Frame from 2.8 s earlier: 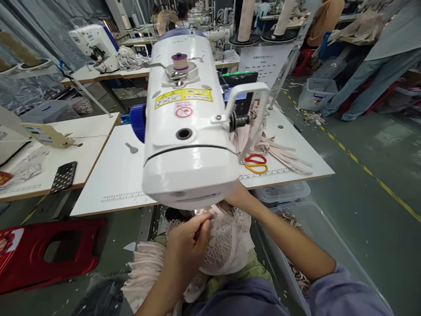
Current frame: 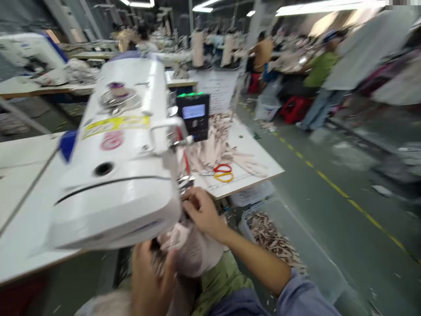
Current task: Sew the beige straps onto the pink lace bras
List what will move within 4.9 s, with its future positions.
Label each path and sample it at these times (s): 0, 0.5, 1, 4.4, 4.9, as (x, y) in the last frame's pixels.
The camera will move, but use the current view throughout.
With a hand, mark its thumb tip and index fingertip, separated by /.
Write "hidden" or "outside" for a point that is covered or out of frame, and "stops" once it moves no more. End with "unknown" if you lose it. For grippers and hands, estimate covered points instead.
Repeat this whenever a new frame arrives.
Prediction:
pink lace bra with beige strap: (194, 248) (180, 237) (183, 243) hidden hidden
right hand: (178, 207)/(174, 207) (180, 222)/(184, 214) (185, 218)/(188, 210) unknown

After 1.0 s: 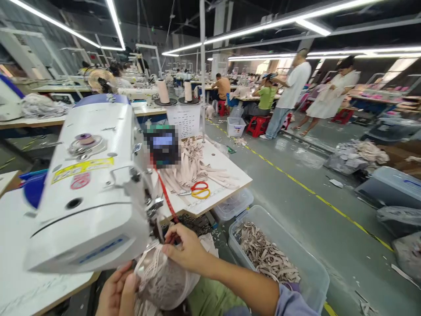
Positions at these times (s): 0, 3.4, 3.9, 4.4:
pink lace bra with beige strap: (164, 276) hidden hidden (180, 282)

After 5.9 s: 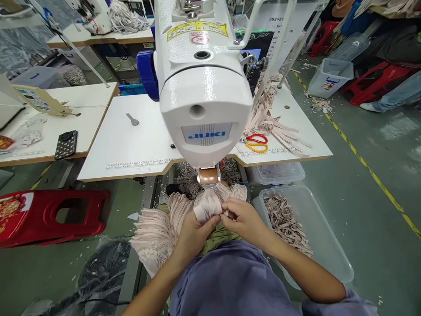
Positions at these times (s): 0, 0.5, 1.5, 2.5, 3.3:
pink lace bra with beige strap: (212, 204) (213, 201) (214, 201) (217, 214) (208, 192)
left hand: (222, 214)/(224, 211) (218, 210)/(218, 215) (223, 215)/(223, 217) (162, 218)/(184, 186) (208, 202)/(214, 184)
right hand: (223, 216)/(227, 222) (233, 209)/(231, 209) (225, 214)/(225, 216) (225, 201)/(220, 199) (222, 180)/(216, 181)

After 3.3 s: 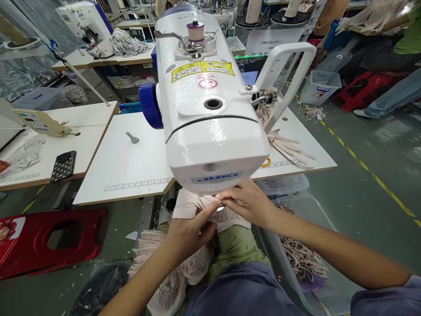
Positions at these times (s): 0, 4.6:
pink lace bra with beige strap: (210, 211) (227, 232)
right hand: (224, 197)/(218, 199) (231, 228)/(225, 227)

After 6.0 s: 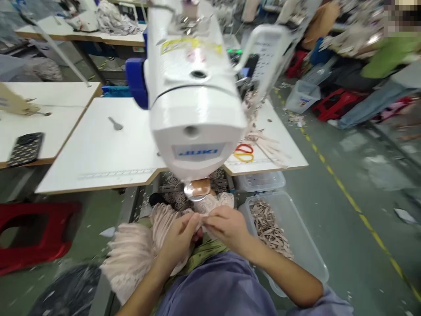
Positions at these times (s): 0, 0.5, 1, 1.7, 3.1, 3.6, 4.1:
pink lace bra with beige strap: (209, 211) (210, 210) (210, 209) (205, 214) (205, 213) (212, 220) (205, 228)
red and yellow scissors: (243, 153) (247, 176) (252, 205) (225, 231) hidden (245, 158) (245, 158)

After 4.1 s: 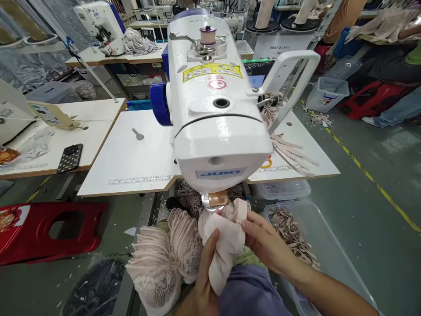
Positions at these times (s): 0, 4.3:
pink lace bra with beige strap: (225, 239) (204, 216)
left hand: (232, 297)/(220, 225) (206, 228)/(206, 204)
right hand: (235, 216)/(223, 219) (212, 177)/(213, 178)

